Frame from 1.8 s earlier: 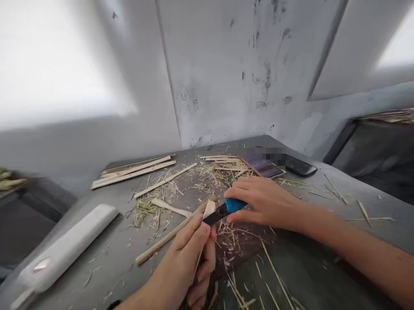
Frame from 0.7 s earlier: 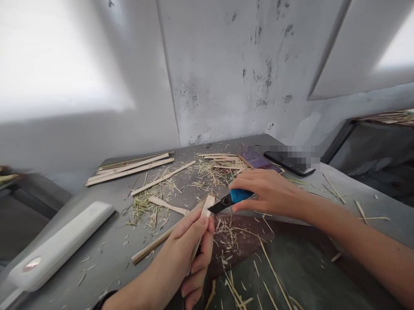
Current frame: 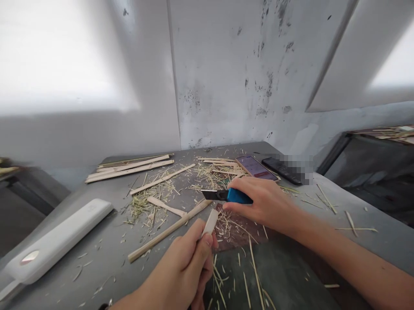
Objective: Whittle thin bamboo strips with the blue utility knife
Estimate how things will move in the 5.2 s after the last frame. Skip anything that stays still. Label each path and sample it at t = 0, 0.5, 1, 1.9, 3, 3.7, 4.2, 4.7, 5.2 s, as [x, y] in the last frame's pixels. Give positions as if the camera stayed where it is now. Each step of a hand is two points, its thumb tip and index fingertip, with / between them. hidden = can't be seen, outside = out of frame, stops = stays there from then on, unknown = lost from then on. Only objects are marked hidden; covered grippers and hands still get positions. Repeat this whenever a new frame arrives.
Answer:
blue utility knife: [230, 196] [230, 191] [242, 180] [222, 215] [226, 204] [223, 206] [232, 192] [220, 216] [225, 204]
short flat bamboo strip: [208, 229] [261, 298] [254, 272] [200, 218] [200, 222] [201, 217] [202, 223] [199, 219] [200, 219]
left hand: [214, 232]/[212, 258] outside [259, 272]/[260, 309] [205, 215]/[207, 231] [208, 220]/[208, 238] [205, 216]/[207, 235] [207, 224]/[213, 235] [205, 221]/[202, 236] [204, 218]/[208, 231]
right hand: [223, 206]/[231, 196] [221, 200]/[232, 196] [232, 187]/[240, 184] [216, 225]/[222, 214] [220, 215]/[227, 203] [219, 217]/[226, 205] [222, 201]/[233, 195] [213, 225]/[226, 218] [221, 211]/[228, 201]

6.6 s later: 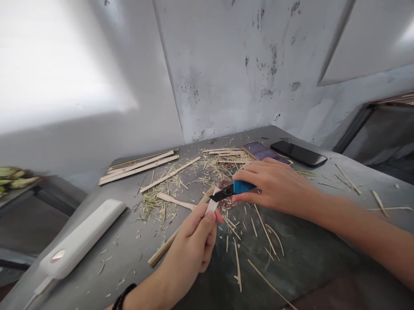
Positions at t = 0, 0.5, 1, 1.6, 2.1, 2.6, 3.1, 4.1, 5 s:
blue utility knife: [235, 189] [269, 137] [229, 208] [233, 189] [251, 156] [228, 203] [248, 164] [231, 199] [229, 211]
short flat bamboo strip: [210, 210] [217, 222] [209, 211] [211, 212] [215, 219] [205, 212] [224, 231] [210, 214] [208, 215]
left hand: [217, 210]/[220, 225] [223, 220]/[226, 243] [214, 213]/[215, 229] [219, 212]/[220, 229] [226, 222]/[229, 243] [212, 212]/[211, 235] [230, 229]/[233, 249] [219, 212]/[219, 231] [219, 215]/[217, 240]
right hand: [233, 197]/[238, 185] [257, 147]/[267, 145] [225, 222]/[240, 208] [231, 201]/[236, 187] [246, 161]/[253, 160] [223, 216]/[233, 203] [241, 171]/[249, 168] [228, 213]/[236, 199] [226, 225]/[238, 213]

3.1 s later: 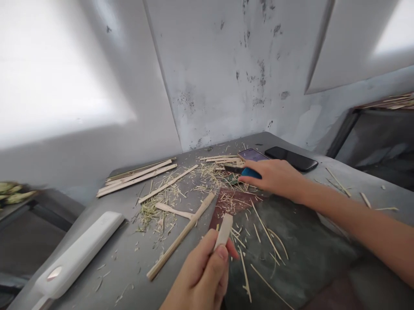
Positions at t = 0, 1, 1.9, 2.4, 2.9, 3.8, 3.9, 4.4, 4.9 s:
blue utility knife: [244, 171] [228, 207] [227, 219] [238, 185] [230, 213] [228, 211] [229, 211] [231, 207] [232, 207]
short flat bamboo strip: [222, 239] [208, 222] [206, 224] [220, 234] [209, 229] [209, 222] [210, 222] [212, 220] [213, 220]
left hand: [227, 237]/[231, 257] [217, 220]/[217, 239] [216, 223]/[216, 249] [228, 237]/[229, 266] [219, 225]/[215, 248] [220, 224]/[212, 248] [221, 224]/[213, 248] [219, 222]/[217, 244] [220, 223]/[217, 245]
right hand: [238, 178]/[245, 174] [226, 221]/[234, 206] [223, 233]/[236, 220] [234, 191]/[243, 185] [224, 226]/[231, 215] [226, 225]/[235, 208] [227, 224]/[235, 207] [231, 221]/[237, 204] [233, 220]/[238, 202]

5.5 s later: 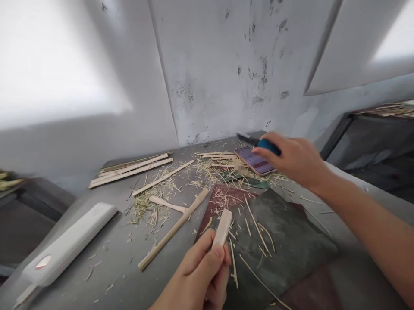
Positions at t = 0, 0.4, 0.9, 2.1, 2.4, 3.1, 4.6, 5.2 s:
blue utility knife: [260, 144] [232, 182] [222, 209] [221, 207] [222, 203] [229, 190] [221, 207] [248, 156]
right hand: [256, 149]/[265, 148] [228, 192]/[235, 182] [218, 223]/[230, 207] [219, 219]/[236, 206] [219, 215]/[236, 202] [222, 202]/[233, 191] [218, 220]/[232, 205] [242, 161]/[254, 159]

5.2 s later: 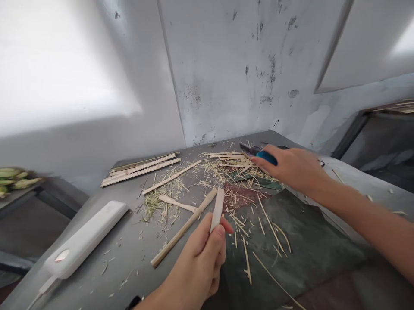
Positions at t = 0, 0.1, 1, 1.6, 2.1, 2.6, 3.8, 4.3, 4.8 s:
blue utility knife: [259, 154] [247, 167] [231, 210] [237, 193] [230, 209] [257, 160] [231, 203] [247, 173] [234, 212]
short flat bamboo strip: [216, 216] [210, 213] [212, 211] [209, 214] [210, 211] [218, 219] [208, 209] [209, 219] [211, 210]
left hand: [226, 224]/[229, 239] [220, 219]/[221, 232] [214, 219]/[209, 246] [207, 208]/[211, 245] [216, 215]/[211, 247] [217, 217]/[215, 260] [209, 211]/[210, 246] [208, 211]/[220, 232] [216, 216]/[218, 229]
right hand: [253, 159]/[265, 158] [243, 173]/[254, 168] [230, 227]/[235, 209] [234, 204]/[239, 191] [230, 224]/[234, 206] [246, 171]/[254, 167] [233, 206]/[240, 193] [239, 183]/[247, 175] [232, 228]/[234, 209]

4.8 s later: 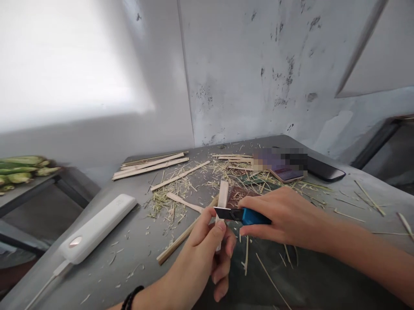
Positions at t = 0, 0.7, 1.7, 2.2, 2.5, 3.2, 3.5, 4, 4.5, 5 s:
blue utility knife: [243, 215] [242, 209] [261, 185] [253, 201] [267, 190] [244, 203] [243, 207] [242, 208] [251, 192] [247, 210]
short flat bamboo strip: [221, 211] [222, 212] [237, 223] [221, 210] [215, 214] [214, 210] [218, 205] [218, 207] [223, 214] [223, 212]
left hand: [226, 218]/[226, 232] [228, 218]/[229, 232] [239, 229]/[235, 237] [228, 209]/[227, 215] [226, 212]/[224, 218] [217, 210]/[218, 218] [223, 216]/[221, 216] [222, 215]/[220, 216] [228, 222]/[227, 225] [227, 218]/[224, 222]
right hand: [242, 232]/[243, 213] [244, 219]/[244, 201] [243, 196]/[244, 193] [238, 214]/[242, 215] [245, 190]/[242, 192] [241, 212]/[240, 201] [241, 218]/[239, 204] [239, 221]/[239, 208] [246, 198]/[250, 190] [241, 216]/[253, 212]

